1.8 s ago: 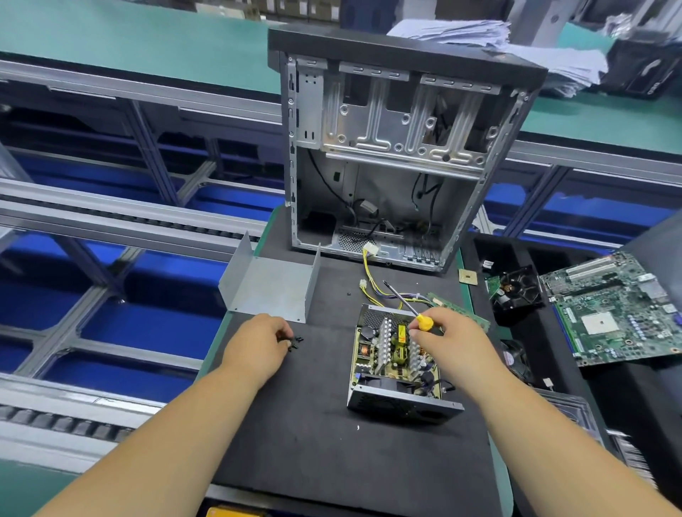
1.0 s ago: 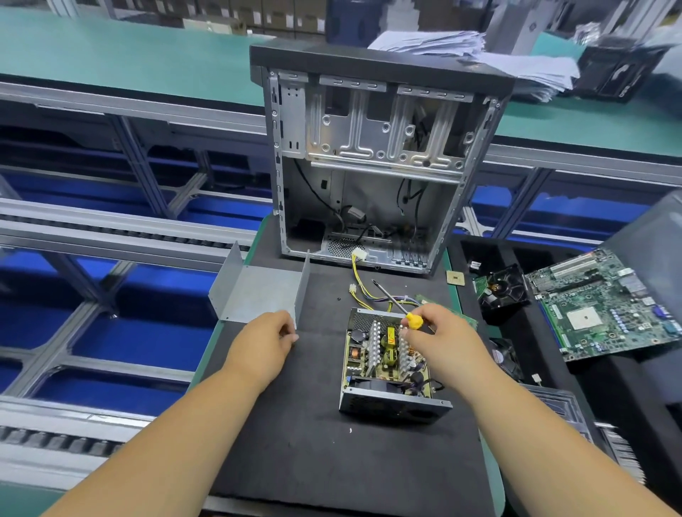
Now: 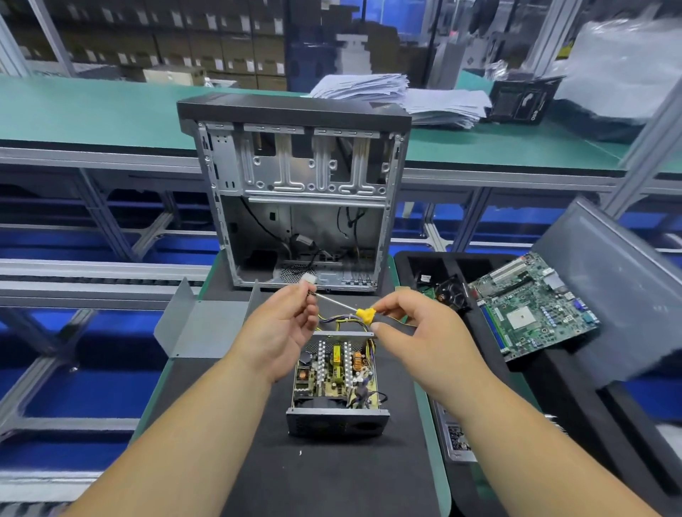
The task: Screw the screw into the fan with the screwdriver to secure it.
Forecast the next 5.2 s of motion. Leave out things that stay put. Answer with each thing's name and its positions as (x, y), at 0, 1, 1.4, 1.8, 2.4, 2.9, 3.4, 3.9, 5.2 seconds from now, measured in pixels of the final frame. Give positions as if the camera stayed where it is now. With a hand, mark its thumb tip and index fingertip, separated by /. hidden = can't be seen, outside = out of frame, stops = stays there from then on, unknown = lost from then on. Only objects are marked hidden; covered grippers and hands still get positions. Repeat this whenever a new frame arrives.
yellow and black screwdriver: (365, 314) (365, 317) (382, 324) (386, 362) (404, 332) (400, 316) (398, 315) (397, 314) (380, 314)
power supply unit with fan: (337, 384) (337, 384) (337, 384) (342, 388) (346, 390) (347, 374) (346, 373) (346, 374) (348, 367)
small black screw: (313, 293) (319, 304) (342, 287) (355, 330) (373, 288) (373, 266) (369, 268) (367, 267) (346, 333)
left hand: (307, 282)/(315, 287) (319, 297)/(324, 304) (328, 319)/(330, 312) (327, 426)/(332, 392) (336, 366)/(340, 360) (331, 347)/(345, 342) (331, 344)/(346, 340) (331, 347)/(346, 339) (332, 340)/(340, 337)
right hand: (376, 324)/(371, 318) (373, 321)/(367, 321) (391, 328)/(383, 327) (374, 385)/(384, 375) (388, 357)/(391, 358) (385, 335)/(386, 340) (385, 332)/(385, 339) (385, 334)/(385, 340) (397, 313)/(390, 310)

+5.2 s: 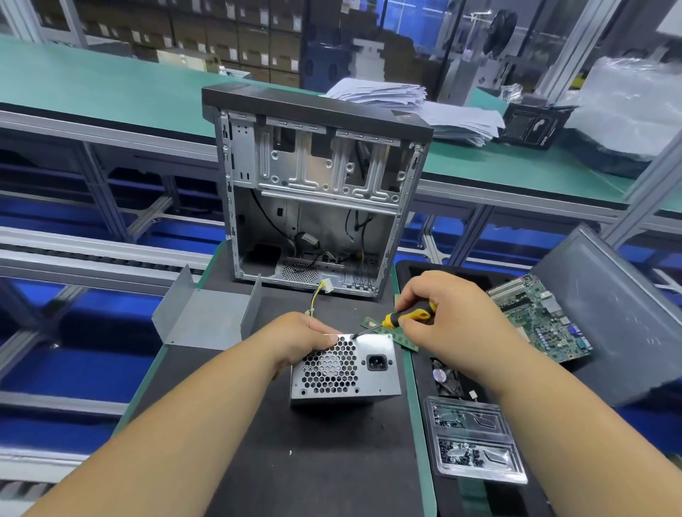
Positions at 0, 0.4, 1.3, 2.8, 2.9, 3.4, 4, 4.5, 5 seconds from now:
yellow and black screwdriver: (390, 321) (370, 314) (370, 314) (374, 314) (369, 313) (372, 313) (374, 313) (375, 318) (369, 315)
right hand: (406, 321)/(401, 318) (384, 306)/(372, 303) (353, 280)/(382, 281) (364, 265)/(402, 289) (363, 286)/(384, 285) (363, 269)/(397, 286) (363, 274)/(404, 286) (371, 272)/(407, 297) (373, 297)/(391, 285)

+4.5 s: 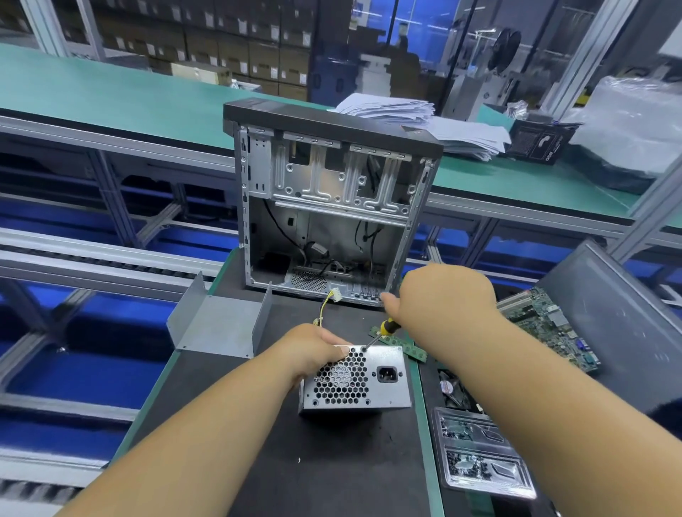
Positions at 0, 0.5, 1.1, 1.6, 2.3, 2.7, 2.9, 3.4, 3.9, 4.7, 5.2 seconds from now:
yellow and black screwdriver: (388, 327) (383, 324) (381, 319) (375, 316) (374, 303) (360, 306) (355, 302) (322, 304) (328, 306) (333, 304) (347, 298)
small black screw: hidden hidden hidden hidden hidden hidden hidden hidden hidden (246, 354) (284, 292)
left hand: (345, 350)/(352, 348) (346, 350)/(350, 347) (345, 349)/(351, 347) (346, 347)/(349, 345) (345, 337)/(346, 336) (326, 322)/(328, 325) (256, 323)/(261, 328) (226, 376)/(228, 373) (245, 369)/(248, 370) (246, 355)/(250, 354) (281, 293)/(288, 296)
right hand: (384, 282)/(420, 307) (386, 306)/(405, 296) (380, 307)/(386, 296) (365, 291)/(386, 282) (398, 302)/(394, 312) (380, 311)/(377, 315) (375, 307)/(373, 312) (346, 307)/(342, 312) (351, 308)/(351, 315) (357, 307)/(355, 313) (377, 295)/(380, 300)

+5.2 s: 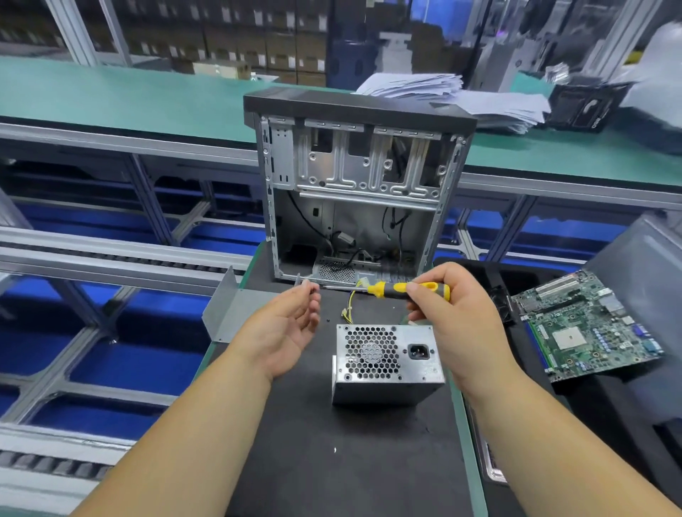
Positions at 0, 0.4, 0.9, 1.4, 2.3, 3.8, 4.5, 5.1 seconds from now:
yellow and black screwdriver: (378, 289) (397, 297) (413, 305) (454, 301) (432, 353) (420, 344) (427, 350) (420, 353)
small black screw: (313, 284) (340, 292) (355, 297) (389, 313) (404, 379) stops
left hand: (310, 285)/(317, 287) (338, 295)/(343, 293) (353, 295)/(356, 296) (385, 315)/(397, 306) (407, 386)/(405, 374) (404, 379)/(401, 369) stops
right hand: (410, 284)/(414, 289) (430, 294)/(437, 298) (443, 309)/(449, 310) (487, 281)/(494, 293) (430, 337)/(443, 332) (412, 315)/(407, 277) (413, 300)/(460, 323) (418, 313)/(439, 322)

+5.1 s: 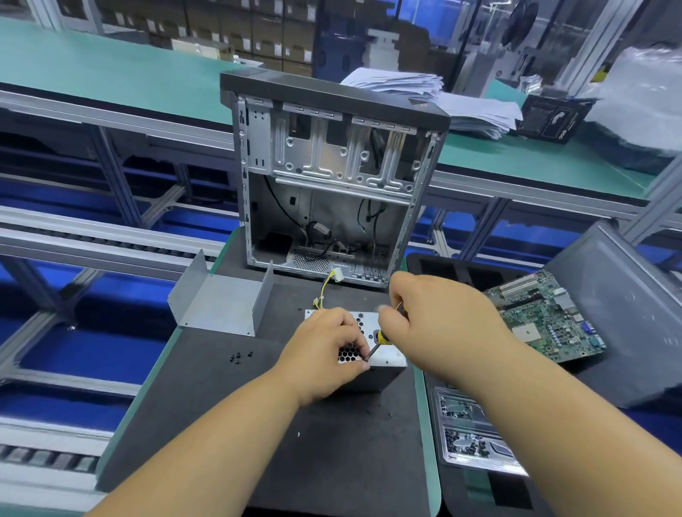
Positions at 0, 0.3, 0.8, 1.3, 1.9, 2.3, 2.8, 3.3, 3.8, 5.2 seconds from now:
yellow and black screwdriver: (383, 336) (388, 337) (390, 334) (387, 335) (388, 338) (385, 329) (383, 329) (337, 282) (282, 275) (376, 263)
left hand: (369, 364)/(367, 358) (369, 366)/(366, 356) (369, 364)/(367, 356) (325, 318)/(323, 304) (315, 334)/(315, 343) (315, 329)/(314, 339) (314, 329)/(313, 336) (291, 319)/(295, 331) (218, 349)/(223, 349) (300, 277)/(306, 270)
right hand: (383, 298)/(402, 307) (379, 292)/(421, 306) (383, 301)/(420, 306) (388, 305)/(400, 311) (377, 293)/(418, 312) (376, 305)/(412, 301) (374, 286)/(404, 295) (370, 263)/(367, 274) (314, 257)/(310, 265) (414, 244)/(407, 252)

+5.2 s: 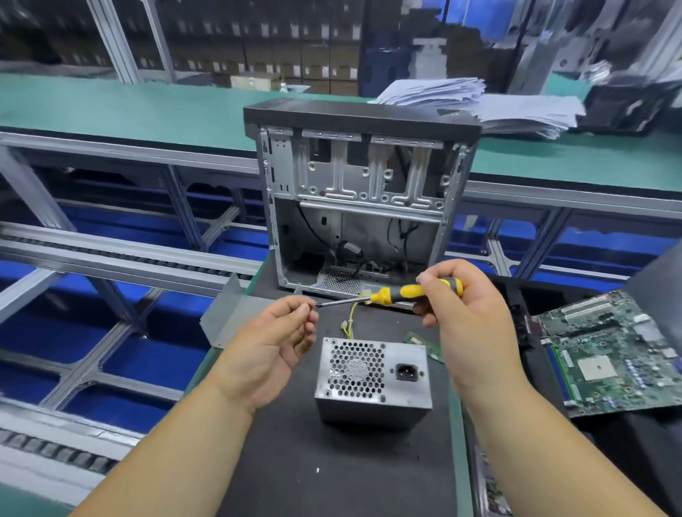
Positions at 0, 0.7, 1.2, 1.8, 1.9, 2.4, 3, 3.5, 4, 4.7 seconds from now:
yellow and black screwdriver: (383, 296) (417, 346) (375, 293) (336, 303) (332, 303) (328, 304) (325, 303) (328, 303) (334, 312) (336, 307)
small black screw: (315, 306) (344, 347) (315, 310) (322, 335) (321, 335) (321, 337) (322, 337) stops
left hand: (306, 309)/(313, 302) (339, 347)/(344, 344) (311, 309)/(321, 294) (340, 352)/(337, 335) stops
right hand: (425, 276)/(418, 283) (451, 342)/(453, 343) (408, 272)/(412, 270) (341, 285)/(345, 279) (337, 284)/(338, 276) (314, 257)/(350, 278) (322, 273)/(335, 270) (323, 259)/(355, 271) (341, 257)/(360, 285) (329, 259)/(361, 276)

